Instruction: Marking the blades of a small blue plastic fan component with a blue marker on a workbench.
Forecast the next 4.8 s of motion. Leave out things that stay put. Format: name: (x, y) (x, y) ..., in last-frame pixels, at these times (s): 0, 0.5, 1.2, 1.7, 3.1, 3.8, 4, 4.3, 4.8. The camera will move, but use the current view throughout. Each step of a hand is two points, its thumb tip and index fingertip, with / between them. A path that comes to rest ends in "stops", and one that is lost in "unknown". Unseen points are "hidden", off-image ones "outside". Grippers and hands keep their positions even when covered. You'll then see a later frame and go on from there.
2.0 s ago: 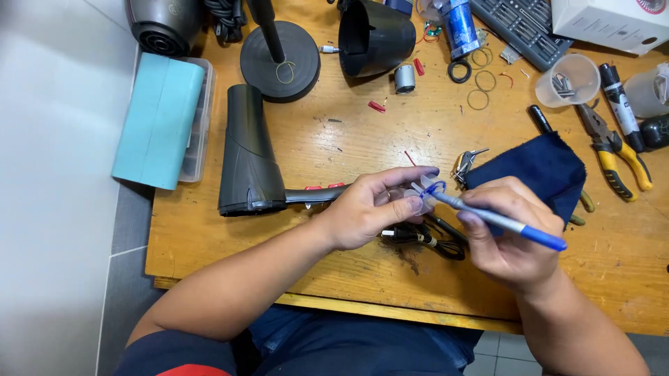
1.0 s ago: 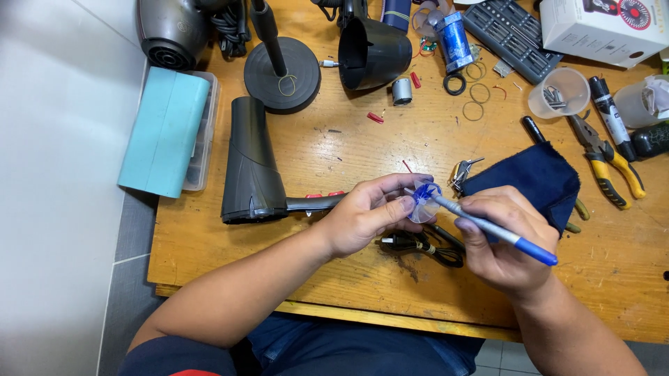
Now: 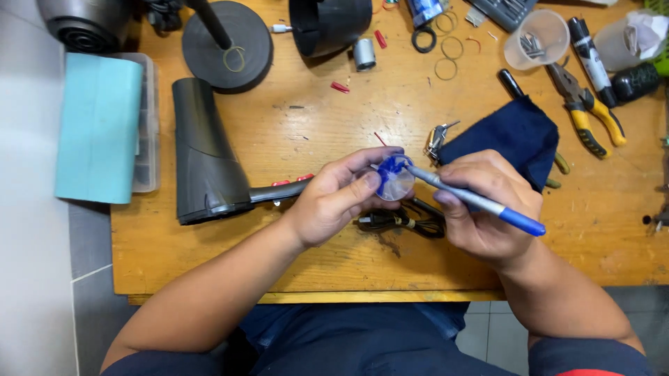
blue and silver marker pen: (475, 201) (467, 209) (459, 213) (466, 209) (465, 209) (464, 210) (467, 211) (463, 212) (471, 206)
right hand: (438, 192)/(444, 177) (429, 200)/(433, 185) (424, 205)/(426, 189) (431, 199)/(433, 183) (429, 199)/(433, 181) (428, 200)/(430, 185) (429, 200)/(433, 184) (425, 201)/(430, 185) (439, 193)/(441, 179)

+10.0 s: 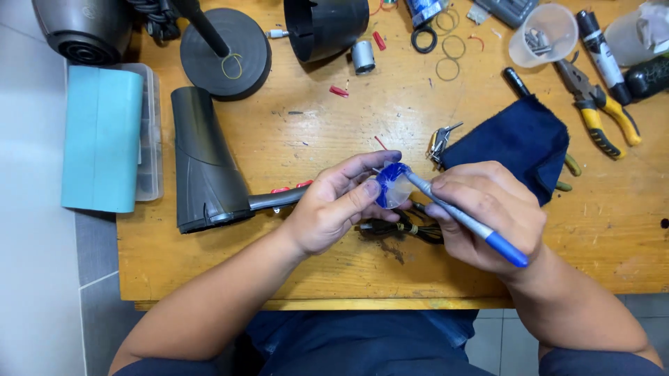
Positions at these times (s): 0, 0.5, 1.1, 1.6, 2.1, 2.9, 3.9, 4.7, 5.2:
left hand: (375, 188)/(397, 156) (365, 177)/(390, 157) (370, 181)/(395, 158) (371, 185)/(394, 156) (372, 186)/(394, 158) (371, 184)/(395, 160) (372, 184)/(397, 162) (372, 186)/(396, 163) (360, 175)/(391, 155)
right hand: (431, 206)/(434, 189) (435, 207)/(433, 192) (421, 213)/(418, 198) (422, 209)/(426, 194) (424, 215)/(426, 198) (424, 210)/(426, 192) (420, 211)/(422, 195) (434, 196)/(440, 181) (434, 208)/(436, 191)

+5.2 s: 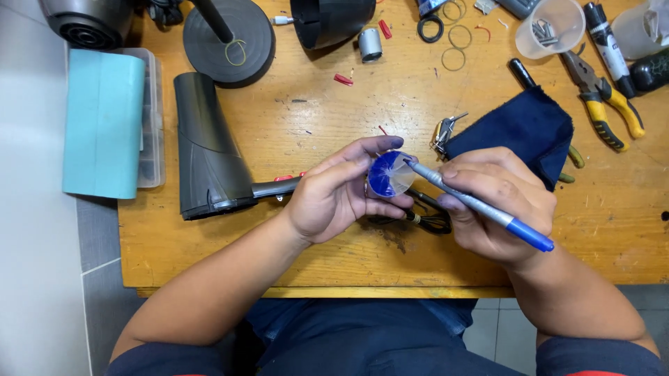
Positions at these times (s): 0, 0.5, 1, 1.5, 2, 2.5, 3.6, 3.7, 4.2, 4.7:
blue and silver marker pen: (478, 205) (467, 212) (480, 205) (472, 200) (459, 204) (460, 206) (465, 211) stops
right hand: (442, 195)/(445, 178) (433, 198)/(434, 182) (447, 193)/(449, 176) (441, 196)/(437, 178) (425, 199)/(426, 179) (423, 201)/(425, 181) (426, 208)/(427, 186) (423, 209)/(424, 189) (425, 213)/(422, 195) (427, 213)/(425, 198)

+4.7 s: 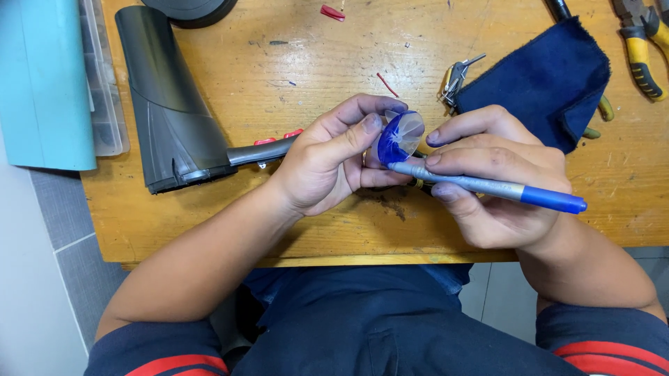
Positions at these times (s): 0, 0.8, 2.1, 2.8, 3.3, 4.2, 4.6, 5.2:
small clear and blue plastic fan impeller: (399, 138) (399, 137) (398, 138) (396, 138) (399, 139) (402, 156) (417, 130) (410, 127)
blue and silver marker pen: (485, 185) (490, 191) (483, 170) (481, 170) (486, 169) (475, 138) (497, 110) (524, 111)
left hand: (377, 125)/(397, 109) (375, 125)/(396, 107) (374, 124)/(397, 108) (375, 120)/(398, 106) (377, 122)/(403, 107) (382, 118)/(410, 127) (379, 135)/(403, 104) (376, 133)/(399, 101)
right hand: (436, 183)/(433, 164) (440, 186)/(436, 170) (438, 172)/(434, 152) (437, 176)/(429, 157) (440, 173)/(433, 155) (427, 147)/(444, 120) (436, 128)/(465, 86) (497, 108)/(506, 77)

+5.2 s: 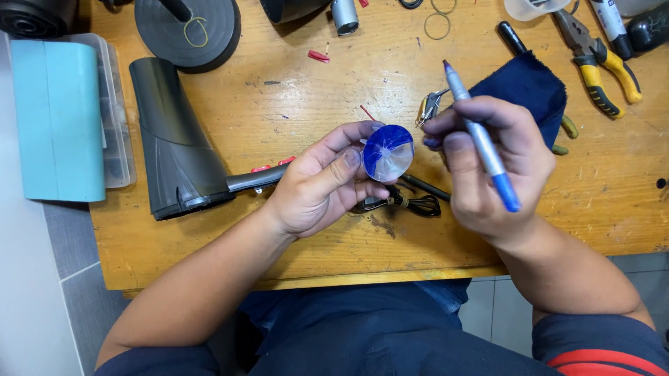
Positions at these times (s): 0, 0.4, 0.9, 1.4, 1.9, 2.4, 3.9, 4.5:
small clear and blue plastic fan impeller: (388, 153) (386, 154) (385, 159) (386, 160) (386, 159) (387, 158) (387, 158) (374, 151)
blue and silver marker pen: (480, 136) (455, 186) (453, 191) (459, 187) (462, 185) (466, 189) (467, 193) (460, 199)
left hand: (358, 160)/(377, 130) (354, 161)/(376, 130) (354, 159)/(380, 135) (356, 158)/(380, 136) (358, 158)/(380, 138) (358, 156)/(381, 136) (358, 156)/(380, 136) (341, 152)/(367, 126)
right hand: (457, 134)/(462, 108) (424, 185)/(421, 155) (417, 193)/(412, 164) (424, 189)/(417, 163) (427, 189)/(419, 163) (426, 192)/(415, 174) (428, 195)/(417, 182) (425, 201)/(423, 175)

